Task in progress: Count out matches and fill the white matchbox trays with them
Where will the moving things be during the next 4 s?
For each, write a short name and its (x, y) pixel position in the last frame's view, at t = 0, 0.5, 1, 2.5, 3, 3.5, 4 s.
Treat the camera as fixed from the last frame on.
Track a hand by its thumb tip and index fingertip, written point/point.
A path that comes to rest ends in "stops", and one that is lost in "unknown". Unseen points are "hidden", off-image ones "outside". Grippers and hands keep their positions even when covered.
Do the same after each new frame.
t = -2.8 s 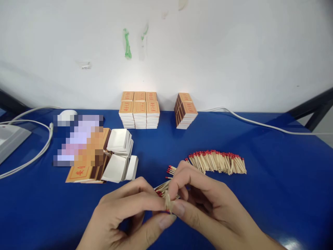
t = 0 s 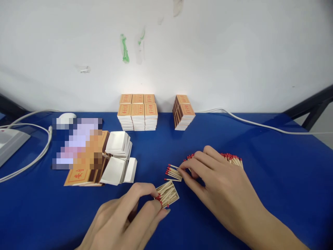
bunch of red-tipped matches: (174, 172) (175, 173) (174, 177) (165, 194) hidden hidden hidden
left hand: (155, 209)/(161, 211) (164, 216)/(160, 198) (159, 206)/(162, 196) (159, 205)/(158, 182) (161, 207)/(160, 180) (160, 211)/(167, 188) (160, 208)/(168, 182)
right hand: (185, 165)/(186, 173) (176, 178)/(177, 171) (181, 176)/(179, 179) (171, 191)/(172, 191) (172, 196)/(167, 190) (174, 194)/(170, 198) (176, 207)/(166, 195)

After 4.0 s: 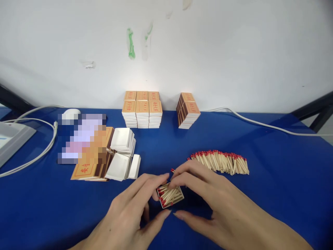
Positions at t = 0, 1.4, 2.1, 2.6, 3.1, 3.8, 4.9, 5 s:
white matchbox tray with matches: (170, 195) (170, 192) (168, 196) (168, 192) (168, 191) (169, 193) (173, 186) (175, 184)
single red-tipped match: (174, 172) (174, 172) (190, 166) hidden hidden hidden hidden hidden
left hand: (164, 205)/(172, 180) (167, 207)/(165, 170) (161, 201)/(171, 177) (161, 198)/(168, 178) (160, 196)/(167, 177) (161, 198)/(169, 182) (150, 200)/(162, 169) (150, 199)/(161, 168)
right hand: (179, 205)/(170, 192) (184, 186)/(174, 172) (190, 163)/(193, 167) (176, 196)/(175, 195) (180, 188)/(176, 194) (177, 189)/(178, 195) (175, 196)/(171, 175) (176, 194)/(172, 172)

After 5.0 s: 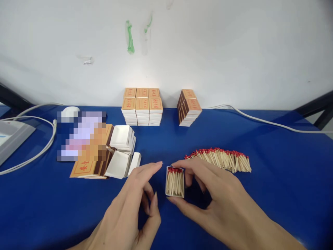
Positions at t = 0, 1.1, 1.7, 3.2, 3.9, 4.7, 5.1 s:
white matchbox tray with matches: (175, 182) (173, 181) (173, 184) (174, 191) (174, 185) (177, 179) (175, 178)
left hand: (150, 197)/(160, 165) (152, 197)/(163, 170) (154, 199)/(166, 175) (157, 201)/(173, 189) (150, 200)/(153, 195) stops
right hand: (176, 192)/(172, 169) (180, 196)/(173, 164) (181, 197)/(172, 170) (177, 180)/(168, 175) (178, 201)/(172, 172) (178, 191)/(171, 171) (168, 191)/(176, 161)

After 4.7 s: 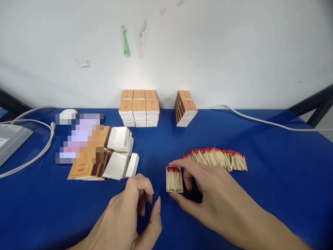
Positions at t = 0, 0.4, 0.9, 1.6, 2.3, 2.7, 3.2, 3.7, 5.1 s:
white matchbox tray with matches: (174, 179) (173, 178) (167, 184) (167, 180) (163, 188) (160, 191) (159, 184) (156, 158) (150, 141)
left hand: (149, 202)/(152, 196) (150, 201)/(152, 196) (148, 200)/(152, 196) (147, 200)/(153, 196) (147, 200)/(153, 195) (146, 200)/(152, 200) (147, 202)/(150, 205) (165, 234)/(159, 244) (161, 224)/(154, 239)
right hand: (176, 191)/(169, 171) (166, 191)/(173, 161) (173, 192)/(167, 179) (169, 186)/(173, 177) (177, 198)/(164, 177) (161, 209)/(161, 177) (169, 194)/(157, 166) (161, 164)/(155, 145) (153, 147)/(150, 130)

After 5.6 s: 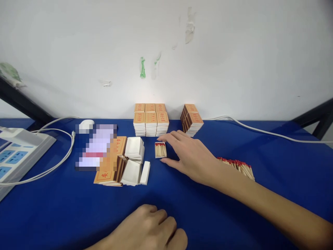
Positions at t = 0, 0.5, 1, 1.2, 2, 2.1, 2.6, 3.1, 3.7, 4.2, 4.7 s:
empty white matchbox tray: (145, 173) (145, 173) (145, 173) (145, 173) (179, 196) (178, 192) (178, 192) (178, 191) (178, 191) (177, 190) (171, 186)
small bunch of red-tipped matches: hidden hidden hidden hidden hidden hidden (196, 170) (196, 171) (193, 175) (189, 175) (185, 175)
left hand: (173, 229)/(167, 245) (172, 231)/(167, 246) (171, 228)/(167, 244) (171, 226)/(167, 244) (170, 211)/(172, 225) (170, 206)/(175, 214) (176, 206)/(181, 192) (172, 202)/(180, 193) (174, 204)/(180, 195) (174, 200)/(179, 191) (169, 200)/(175, 190)
right hand: (163, 158)/(160, 141) (161, 157)/(157, 142) (150, 185)/(151, 156) (143, 189)/(147, 162) (179, 204)/(170, 178) (181, 206)/(171, 176) (198, 165)/(205, 174) (197, 167)/(205, 175) (195, 172)/(202, 179) (192, 172)/(197, 179) (193, 171)/(198, 179)

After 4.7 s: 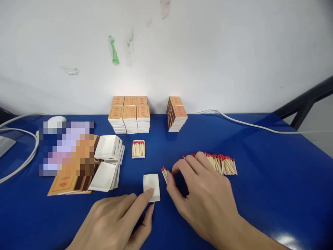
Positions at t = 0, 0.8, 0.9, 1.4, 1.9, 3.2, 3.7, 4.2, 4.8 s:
small bunch of red-tipped matches: hidden (182, 169) (182, 169) (181, 169) (174, 170) (171, 174) (171, 177) stops
right hand: (174, 170)/(179, 179) (186, 164)/(191, 173) (187, 164)/(192, 174) (184, 164)/(191, 175) (180, 167)/(185, 178) (176, 173)/(181, 181) (182, 184)/(179, 183) (180, 184)/(178, 182) (178, 180)/(177, 183)

